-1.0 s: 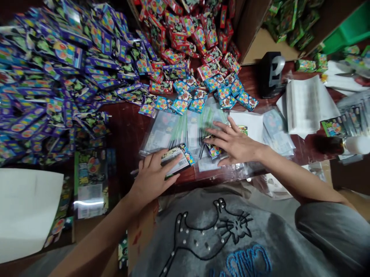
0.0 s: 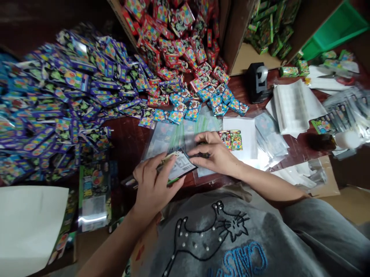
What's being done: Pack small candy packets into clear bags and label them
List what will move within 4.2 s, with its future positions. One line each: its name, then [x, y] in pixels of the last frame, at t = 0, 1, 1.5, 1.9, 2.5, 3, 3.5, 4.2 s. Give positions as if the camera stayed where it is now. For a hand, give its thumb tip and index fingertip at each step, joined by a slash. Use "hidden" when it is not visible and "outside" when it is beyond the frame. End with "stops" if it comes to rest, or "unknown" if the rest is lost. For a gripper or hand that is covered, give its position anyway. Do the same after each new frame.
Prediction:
clear bag with green and black printed card: [173, 168] [164, 174] [161, 172] [172, 165] [179, 162] [188, 158] [199, 153] [198, 155]
blue candy packet: hidden [187, 155] [181, 160] [191, 155] [193, 157] hidden hidden hidden
red candy packet: [225, 139] [225, 139] [225, 139] [225, 139] [225, 139] [225, 139] [222, 142] [214, 149]
green candy packet: [236, 140] [236, 140] [236, 140] [236, 140] [236, 140] [236, 140] [233, 141] [229, 147]
left hand: [180, 173]/[175, 155] [170, 178]/[164, 161] [171, 179]/[159, 159] [176, 173]/[169, 151] [179, 171]/[179, 149] [189, 168]/[186, 144] [196, 161]/[198, 140] [197, 165]/[198, 140]
right hand: [188, 160]/[187, 155] [189, 166]/[185, 145] [187, 168]/[171, 150] [198, 168]/[190, 134] [211, 168]/[205, 139] [203, 164]/[196, 145] [228, 156]/[223, 132] [223, 161]/[212, 142]

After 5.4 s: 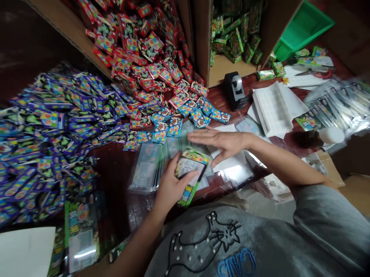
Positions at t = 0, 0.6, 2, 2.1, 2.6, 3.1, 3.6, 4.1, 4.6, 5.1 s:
white label sheet: [230, 158] [230, 158] [230, 158] [230, 158] [220, 133] [224, 155] [232, 155] [225, 147] [221, 146] [218, 148]
left hand: [193, 170]/[182, 153] [187, 171]/[174, 157] [183, 164]/[180, 163] [182, 164]/[180, 164] [213, 138]/[214, 139] [225, 151]/[225, 140] [214, 145]/[214, 136] [213, 131]/[211, 132] [211, 129]/[206, 133] [211, 128]/[207, 131]
right hand: [209, 169]/[186, 145] [200, 164]/[199, 150] [193, 159]/[197, 163] [197, 158]/[199, 163] [228, 135]/[228, 139] [233, 145]/[224, 125] [237, 140]/[236, 135] [246, 133]/[244, 135] [247, 119]/[242, 135] [242, 124]/[240, 126]

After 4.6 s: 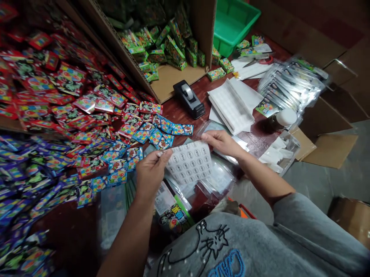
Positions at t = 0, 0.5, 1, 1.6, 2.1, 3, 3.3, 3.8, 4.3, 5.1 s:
clear bag with green and black printed card: [172, 210] [172, 210] [169, 212] [162, 230] [123, 203] [165, 235] [163, 237] [160, 240] [158, 244] outside
left hand: [170, 151]/[170, 155] [172, 149]/[171, 151] [151, 201]/[156, 195] [147, 213]/[149, 207] [97, 229]/[67, 226] [156, 225]/[150, 209] [141, 224]/[136, 214] [140, 221]/[143, 217] [150, 225]/[149, 220] outside
right hand: [200, 133]/[206, 146] [197, 140]/[198, 140] [159, 191]/[142, 175] [151, 205]/[119, 197] [165, 189]/[175, 145] [168, 208]/[158, 180] [164, 211]/[156, 180] [150, 218]/[145, 174] [152, 233]/[147, 222] [105, 268]/[80, 249]

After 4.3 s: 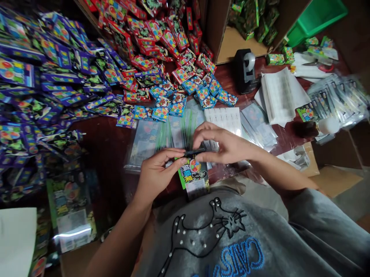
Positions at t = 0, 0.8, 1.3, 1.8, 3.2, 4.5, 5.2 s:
clear bag with green and black printed card: [194, 174] [71, 213] [77, 211] stops
clear bag with green and black printed card: hidden [144, 154] [148, 155] [153, 157] [167, 156] [153, 155] [153, 155]
blue candy packet: [160, 114] [160, 114] [160, 114] [160, 114] [160, 114] [217, 141] [203, 136]
purple candy packet: hidden hidden hidden hidden hidden [204, 138] [191, 137]
left hand: [186, 159]/[183, 157] [43, 200]/[19, 191] [101, 176]/[114, 165] [157, 162]/[159, 156] [149, 161]/[137, 150] [201, 147]/[205, 126] [193, 144]/[185, 131]
right hand: [197, 160]/[194, 152] [142, 175]/[125, 152] [155, 187]/[148, 181] [141, 196]/[121, 192] [176, 133]/[180, 123] [217, 149]/[211, 123] [204, 142]/[198, 110]

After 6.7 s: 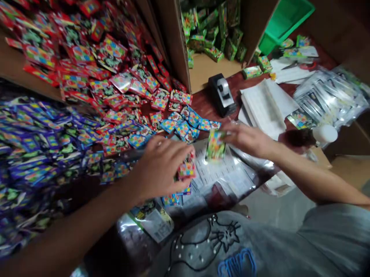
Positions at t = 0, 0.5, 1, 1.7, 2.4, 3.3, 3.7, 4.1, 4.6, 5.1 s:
clear bag with green and black printed card: [149, 217] [149, 217] [158, 199] [155, 229] [166, 212] [160, 200] [162, 205] [165, 199] [168, 200] [166, 197]
blue candy packet: [172, 199] [172, 199] [172, 199] [172, 199] [175, 210] hidden hidden hidden hidden hidden
purple candy packet: [185, 189] [185, 189] [185, 189] [185, 189] [185, 189] [184, 187] [176, 220] [179, 205] [182, 216] hidden
red candy packet: [186, 165] [198, 183] [198, 183] [198, 183] [198, 183] [198, 183] [198, 183] [198, 183] [198, 183] [199, 186]
green candy packet: [216, 146] [218, 175] [213, 172] [220, 170] stops
left hand: [187, 171]/[189, 146] [178, 208]/[179, 175] [145, 220]/[171, 205] [150, 258]/[133, 236] [160, 244]/[140, 224] [159, 226]/[144, 206] [156, 234]/[144, 209] [159, 226]/[150, 204] [163, 224]/[152, 203] [165, 221]/[157, 197]
right hand: [232, 135]/[220, 134] [219, 194]/[212, 157] [210, 190]/[202, 158] [200, 192]/[206, 156] [188, 224]/[172, 210] [187, 205]/[179, 170] [193, 218]/[173, 203] [190, 207]/[174, 193] [189, 219]/[176, 200] [201, 201]/[193, 170]

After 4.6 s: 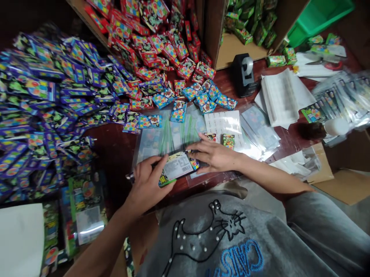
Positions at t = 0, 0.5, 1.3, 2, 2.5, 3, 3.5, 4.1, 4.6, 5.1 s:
clear bag with green and black printed card: [172, 169] [173, 166] [177, 166] [181, 165] [184, 169] [184, 181] [175, 172] [185, 170] [187, 166] [188, 168]
blue candy packet: hidden hidden hidden hidden hidden [166, 207] [165, 210] [173, 192] [174, 183] [173, 185]
red candy packet: [210, 138] [211, 145] [205, 156] hidden hidden hidden hidden hidden hidden hidden
green candy packet: [228, 141] [228, 141] [228, 141] [219, 150] [211, 158] [203, 152] [172, 137] hidden hidden hidden
left hand: [170, 176]/[165, 155] [172, 174]/[169, 151] [176, 176]/[171, 151] [181, 173]/[176, 148] [185, 178]/[182, 152] [188, 156]/[188, 153] [168, 148]/[169, 143] [179, 159]/[169, 149] [174, 149]/[172, 149] [180, 146]/[178, 146]
right hand: [195, 172]/[187, 155] [207, 164]/[204, 135] [206, 167]/[195, 153] [214, 173]/[209, 142] [215, 169]/[199, 152] [212, 155]/[180, 153] [178, 141]/[167, 128] [186, 148]/[181, 143] [192, 148]/[192, 143] [188, 144]/[192, 143]

